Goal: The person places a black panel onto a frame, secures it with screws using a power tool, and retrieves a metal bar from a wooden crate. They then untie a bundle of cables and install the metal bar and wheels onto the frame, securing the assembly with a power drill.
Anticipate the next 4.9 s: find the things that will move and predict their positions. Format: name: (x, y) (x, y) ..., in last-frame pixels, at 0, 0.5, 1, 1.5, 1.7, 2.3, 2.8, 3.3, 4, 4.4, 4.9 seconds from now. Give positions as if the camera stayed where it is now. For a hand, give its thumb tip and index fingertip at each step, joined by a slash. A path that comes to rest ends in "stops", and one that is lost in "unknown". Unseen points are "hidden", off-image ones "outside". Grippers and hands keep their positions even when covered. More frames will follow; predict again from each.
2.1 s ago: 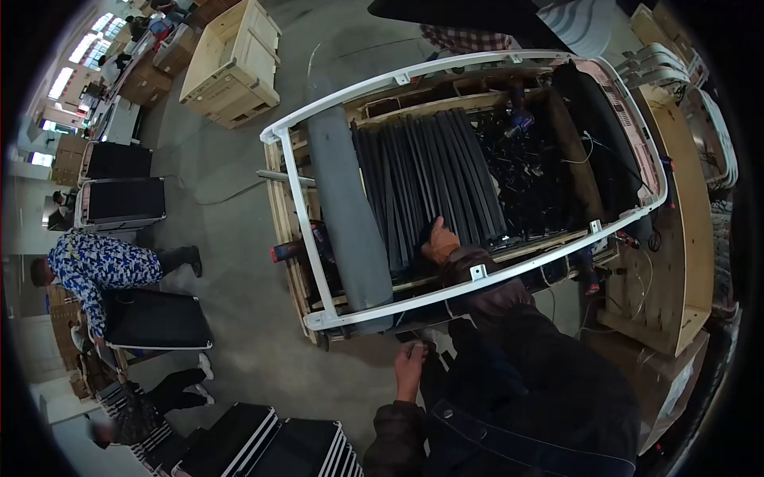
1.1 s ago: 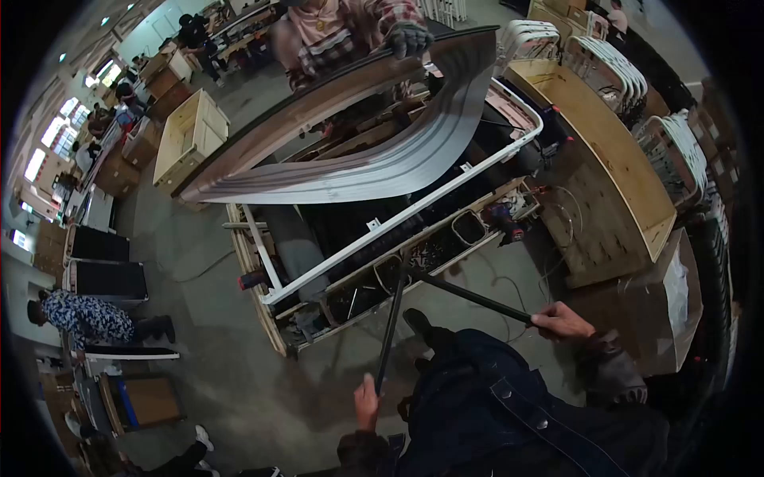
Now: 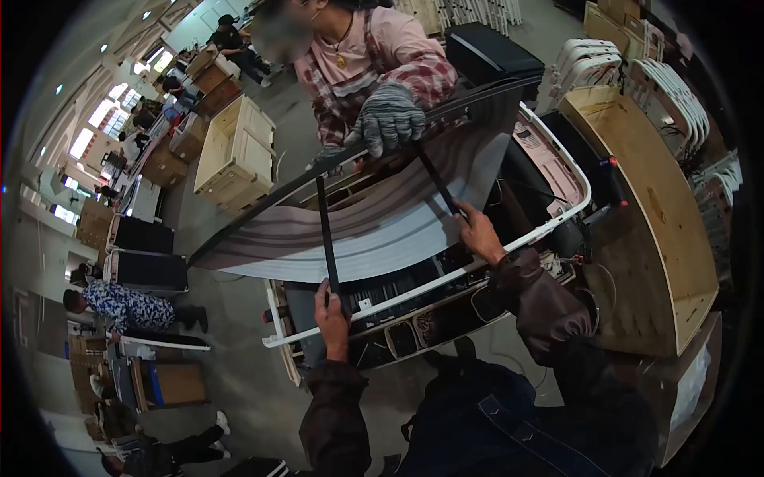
long black strip: (327, 238) (330, 235) (340, 246) (347, 259) (351, 256) hidden hidden hidden hidden hidden hidden
long black strip: (438, 182) (444, 189) (439, 194) (455, 210) (460, 218) hidden hidden hidden hidden hidden hidden
large black panel with belt: (364, 191) (364, 191) (364, 191) (364, 191) (364, 191) (410, 208) (415, 215) (414, 218) (425, 216) (420, 227) (400, 230)
black pneumatic driver with hose: hidden hidden hidden hidden hidden hidden hidden hidden hidden (561, 315) (572, 336)
left hand: (333, 293)/(329, 280) (340, 270)/(336, 258) (356, 283)/(344, 263) (356, 293)/(347, 270) (301, 263)/(310, 253) (321, 296)/(331, 291) (329, 311)/(337, 305) (329, 326)/(340, 334) (307, 311)/(322, 308) (307, 313)/(325, 314) (360, 362)/(354, 363)
right hand: (458, 215)/(455, 198) (461, 214)/(457, 200) (458, 225)/(455, 232) (462, 226)/(457, 237) (465, 234)/(469, 244) (540, 177)/(539, 174) (552, 202)/(548, 193) (547, 228)/(547, 189) (565, 233)/(569, 212) (556, 315)/(556, 312) (571, 334)/(579, 325)

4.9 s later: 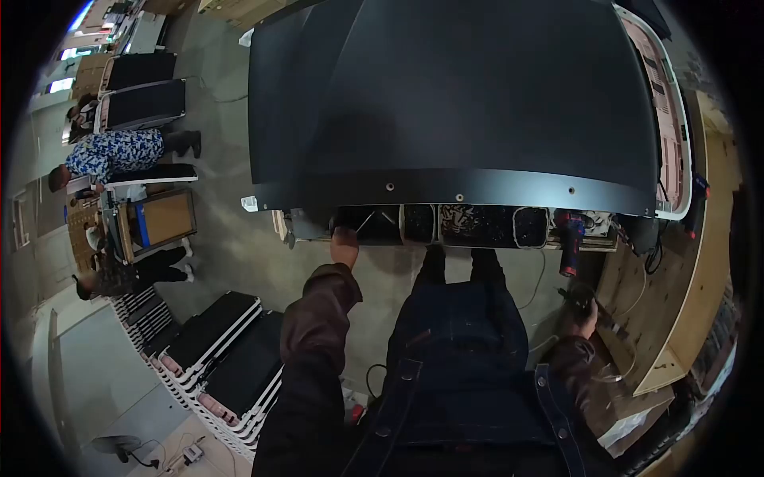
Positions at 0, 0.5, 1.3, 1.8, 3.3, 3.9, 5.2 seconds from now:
large black panel with belt: (448, 101) (448, 101) (448, 101) (448, 101) (457, 75) (442, 81) (442, 81)
black pneumatic driver with hose: (578, 304) (565, 357) (572, 348) (624, 306) (641, 206) (630, 214) (616, 210)
left hand: (357, 229)/(350, 227) (352, 212)/(339, 208) (450, 286)/(464, 275) (533, 292)/(541, 283) (527, 184)/(520, 185) (511, 229)/(508, 221) (370, 275)/(380, 273)
right hand: (578, 302)/(588, 298) (582, 352)/(580, 347) (598, 351)/(619, 312) (643, 295)/(651, 264) (601, 227)/(602, 196) (593, 210)/(608, 174) (415, 233)/(417, 231)

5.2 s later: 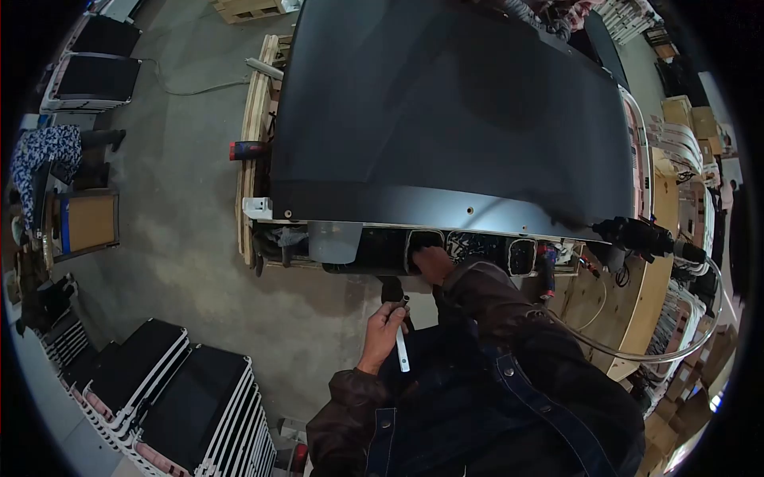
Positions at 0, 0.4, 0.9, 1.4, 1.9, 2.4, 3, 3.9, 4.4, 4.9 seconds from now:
black pneumatic driver with hose: (639, 237) (639, 237) (639, 237) (639, 237) (639, 237) (638, 240) (651, 237) (649, 234) (646, 228) (664, 244)
silver socket wrench: (401, 343) (434, 341) (544, 337) (593, 301) (582, 286) (557, 271) (553, 260) (551, 262) (516, 274) (453, 263)
left hand: (402, 308)/(406, 306) (432, 300)/(434, 295) (551, 303)/(543, 293) (583, 304)/(597, 292) (586, 284)/(585, 276) (568, 228)/(569, 234) (558, 219)/(561, 219) (557, 231)/(559, 236) (522, 236)/(518, 238) (388, 238)/(377, 237)
right hand: (419, 264)/(420, 261) (438, 258)/(434, 255) (574, 295)/(564, 289) (588, 291)/(580, 287) (587, 283)/(582, 282) (617, 241)/(632, 211) (631, 244)/(642, 223) (635, 249)/(641, 210) (632, 225)/(641, 201) (661, 237)/(669, 218)

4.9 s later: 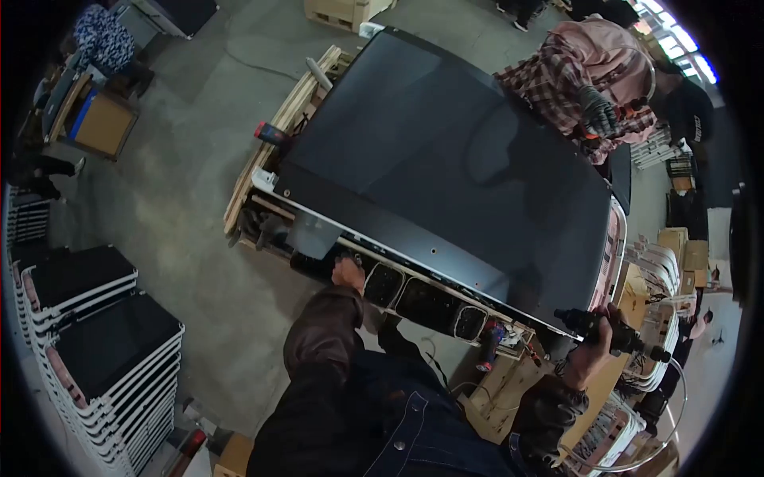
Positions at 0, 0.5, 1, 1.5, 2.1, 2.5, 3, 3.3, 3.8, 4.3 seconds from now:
black pneumatic driver with hose: (606, 330) (534, 372) (533, 366) (526, 349) (531, 267) (517, 256) (518, 251) (516, 249) (506, 252) (493, 261)
silver socket wrench: (406, 304) (351, 272) (405, 348) (421, 364) (425, 275) (401, 278) (354, 340) (363, 354) (373, 371) (337, 393)
left hand: (357, 262)/(348, 258) (362, 275)/(359, 273) (446, 352)/(448, 346) (458, 345)/(456, 336) (436, 259)/(440, 251) (424, 264)/(427, 257) (371, 301)/(379, 317) (382, 300)/(383, 324) (377, 313)/(383, 336) (327, 345)/(335, 354)
right hand: (605, 321)/(617, 307) (553, 372)/(563, 352) (555, 362)/(565, 341) (550, 344)/(558, 323) (484, 262)/(513, 235) (471, 254)/(490, 229) (480, 252)/(499, 228) (478, 259)/(492, 236) (463, 269)/(474, 227) (371, 298)/(370, 292)

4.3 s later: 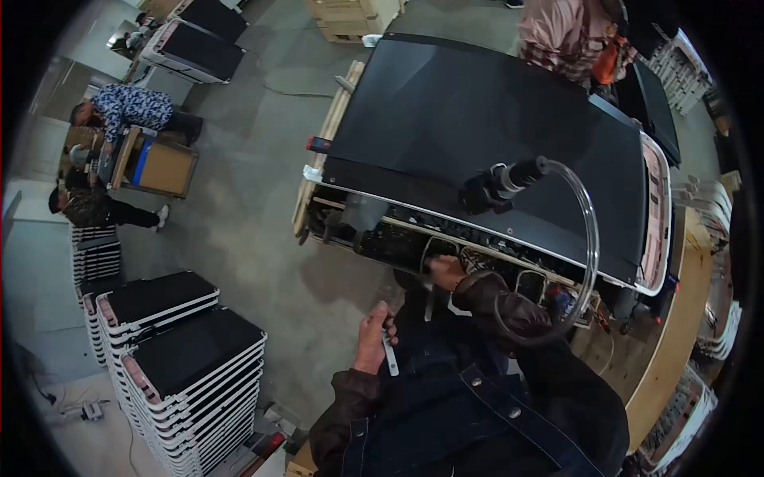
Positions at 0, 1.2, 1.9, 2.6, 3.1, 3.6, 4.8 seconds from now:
large black panel with belt: (483, 143) (483, 143) (483, 143) (483, 143) (483, 143) (483, 143) (499, 159)
black pneumatic driver with hose: (492, 188) (492, 188) (492, 188) (485, 186) (482, 175) (474, 170) (579, 297)
silver socket wrench: (389, 351) (437, 330) (421, 319) (433, 251) (443, 254) (445, 254) hidden
left hand: (378, 303)/(388, 314) (440, 284)/(443, 281) (450, 270)/(445, 269) (461, 206)/(457, 216) (458, 216)/(463, 214) (461, 218)/(465, 221) (450, 211)/(459, 205)
right hand: (426, 269)/(425, 264) (460, 273)/(451, 272) (457, 269)/(454, 269) (445, 186)/(469, 159) (443, 177)/(460, 162) (440, 175)/(458, 149) (582, 286)/(595, 271)

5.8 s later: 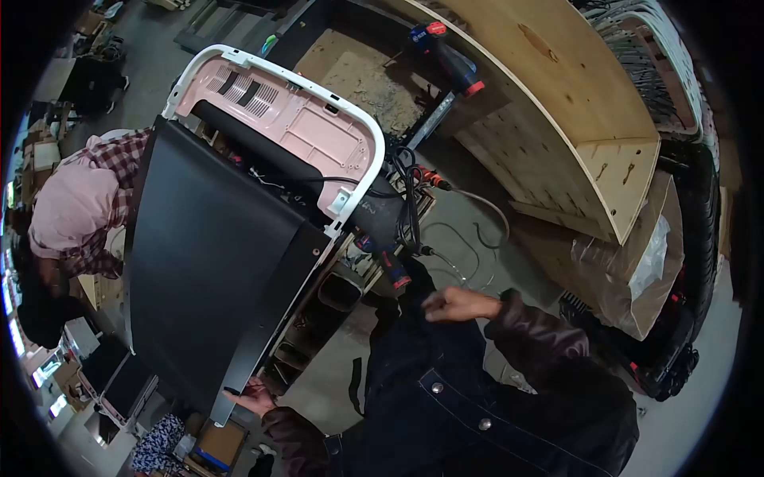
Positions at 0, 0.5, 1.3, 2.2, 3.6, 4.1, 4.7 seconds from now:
orange pneumatic screwdriver: hidden hidden (548, 168) (389, 389) (332, 382) (349, 323) (356, 338)
left hand: (223, 388)/(230, 375) (256, 380)/(274, 368) (325, 316)/(321, 307) (303, 360)/(311, 355) (300, 379)/(304, 369) (304, 341)/(312, 334) (315, 305)/(321, 299)
right hand: (429, 316)/(425, 307) (437, 181)/(430, 162) (584, 158)/(557, 146) (383, 393)/(385, 365) (323, 383)/(307, 353) (338, 323)/(325, 285) (345, 347)/(339, 299)

